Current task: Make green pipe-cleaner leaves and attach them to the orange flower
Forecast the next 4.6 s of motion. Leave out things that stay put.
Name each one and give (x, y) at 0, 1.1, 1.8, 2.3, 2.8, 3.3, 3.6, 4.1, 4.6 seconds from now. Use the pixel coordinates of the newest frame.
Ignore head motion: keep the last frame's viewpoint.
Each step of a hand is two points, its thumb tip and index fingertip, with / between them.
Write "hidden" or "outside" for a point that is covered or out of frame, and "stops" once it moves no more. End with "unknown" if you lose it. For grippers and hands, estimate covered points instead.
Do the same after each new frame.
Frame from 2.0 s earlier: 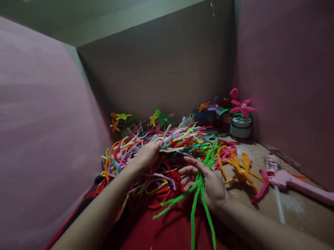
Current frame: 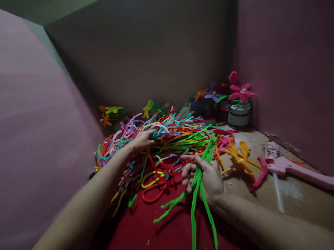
left hand: (160, 142)/(159, 138) (158, 135)/(156, 133) (146, 137)/(148, 135) unknown

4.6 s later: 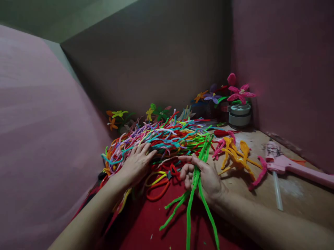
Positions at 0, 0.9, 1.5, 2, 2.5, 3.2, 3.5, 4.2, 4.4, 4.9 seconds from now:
bunch of green pipe cleaners: (197, 174) (196, 171) (189, 165) (193, 167) (189, 171) (176, 170) (179, 173) (176, 170) (176, 168) (178, 170)
pile of multicolored pipe cleaners: (156, 143) (151, 150) stops
left hand: (151, 163)/(158, 152) (196, 172)/(198, 166) (192, 179)/(188, 184) (163, 161)/(159, 169) (179, 174)/(180, 176) (172, 168)/(173, 165) (181, 175)/(180, 169) (176, 168)/(174, 169) (177, 167)/(175, 168) (179, 172)/(176, 177)
right hand: (192, 155)/(180, 160) (195, 150)/(184, 151) (189, 151)/(179, 152) (187, 155)/(182, 159) (184, 157)/(181, 168) (177, 178)/(179, 171) (180, 176)/(180, 178) (180, 176)/(179, 171) (181, 175)/(178, 173) (178, 172)/(182, 174)

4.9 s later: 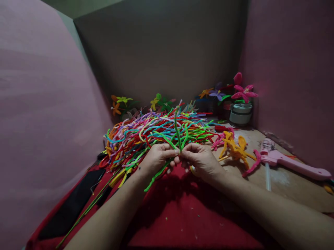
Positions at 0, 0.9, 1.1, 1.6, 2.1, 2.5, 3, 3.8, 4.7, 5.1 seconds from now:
left hand: (180, 153)/(177, 157) (184, 150)/(186, 152) (182, 147)/(183, 154) (177, 145)/(177, 150) (180, 147)/(179, 155) (179, 144)/(179, 150) (178, 144)/(184, 146) (179, 144)/(179, 148) (178, 144)/(179, 144) (178, 144)/(179, 144)
right hand: (181, 151)/(183, 154) (181, 150)/(178, 152) (182, 148)/(179, 150) (182, 151)/(179, 151) (179, 156)/(175, 158) (180, 155)/(181, 157) (180, 157)/(179, 159) (180, 153)/(181, 157) (181, 151)/(187, 149) (182, 151)/(188, 150)

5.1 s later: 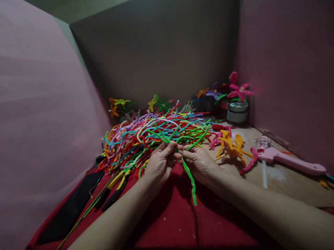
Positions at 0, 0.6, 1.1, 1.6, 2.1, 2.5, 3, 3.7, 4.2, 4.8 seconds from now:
bunch of green pipe cleaners: (177, 149) (173, 146) (177, 141) (179, 143) (172, 138) (165, 138) (168, 151) (147, 153) (161, 157) (180, 146)
left hand: (175, 145)/(176, 144) (166, 143)/(167, 141) (170, 144)/(171, 143) (169, 142)/(170, 142) (156, 139)/(156, 138) (153, 137)/(151, 136) (151, 142)/(147, 143) (136, 140)/(136, 142) (151, 138)/(154, 141) (131, 121)/(131, 121)
right hand: (179, 151)/(184, 150) (172, 165)/(176, 148) (186, 136)/(185, 143) (198, 124)/(193, 130) (198, 122)/(192, 126) (208, 120)/(205, 141) (242, 144)/(241, 176) (264, 155)/(260, 171) (168, 168)/(171, 179) (181, 147)/(180, 155)

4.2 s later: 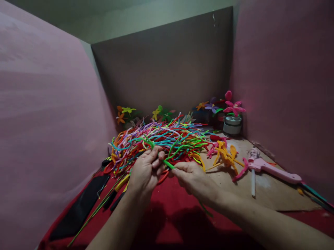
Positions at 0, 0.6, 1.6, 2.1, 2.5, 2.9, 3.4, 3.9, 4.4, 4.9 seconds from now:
bunch of green pipe cleaners: (167, 163) (183, 154) (178, 156) (180, 157) (181, 157) (183, 157) (183, 158) (182, 159) (181, 165) (182, 163)
left hand: (160, 147)/(162, 149) (140, 131)/(141, 130) (180, 156)/(178, 155) (180, 155)/(177, 161) (181, 157)/(180, 158) (181, 157)/(180, 160) (181, 160)/(183, 162) (176, 165)/(183, 156) (180, 167)/(178, 171) (180, 163)/(177, 169)
right hand: (173, 172)/(175, 181) (183, 155)/(182, 162) (179, 159)/(180, 169) (181, 158)/(183, 163) (182, 159)/(183, 163) (184, 160)/(184, 163) (184, 157)/(187, 164) (185, 162)/(189, 166) (186, 168)/(188, 176) (188, 167)/(186, 173)

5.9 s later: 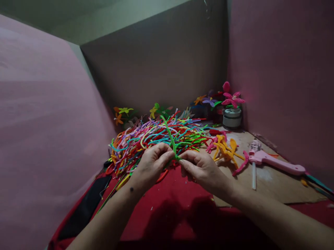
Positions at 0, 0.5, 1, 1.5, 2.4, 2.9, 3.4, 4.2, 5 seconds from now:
bunch of green pipe cleaners: (176, 157) (175, 159) (174, 162) (167, 157) (175, 163) (177, 167) (177, 166) (178, 167) (180, 164)
left hand: (176, 155)/(174, 161) (174, 155)/(168, 163) (173, 157)/(168, 160) (164, 149)/(160, 152) (173, 160)/(173, 163) (176, 162)/(173, 168) (174, 160)/(173, 164) (177, 156)/(176, 159) (176, 154)/(176, 154)
right hand: (180, 162)/(180, 171) (180, 169)/(180, 176) (186, 179)/(177, 176) (181, 174)/(171, 168) (176, 167)/(175, 175) (179, 164)/(181, 169) (176, 165)/(175, 170) (177, 162)/(179, 169) (178, 168)/(179, 174)

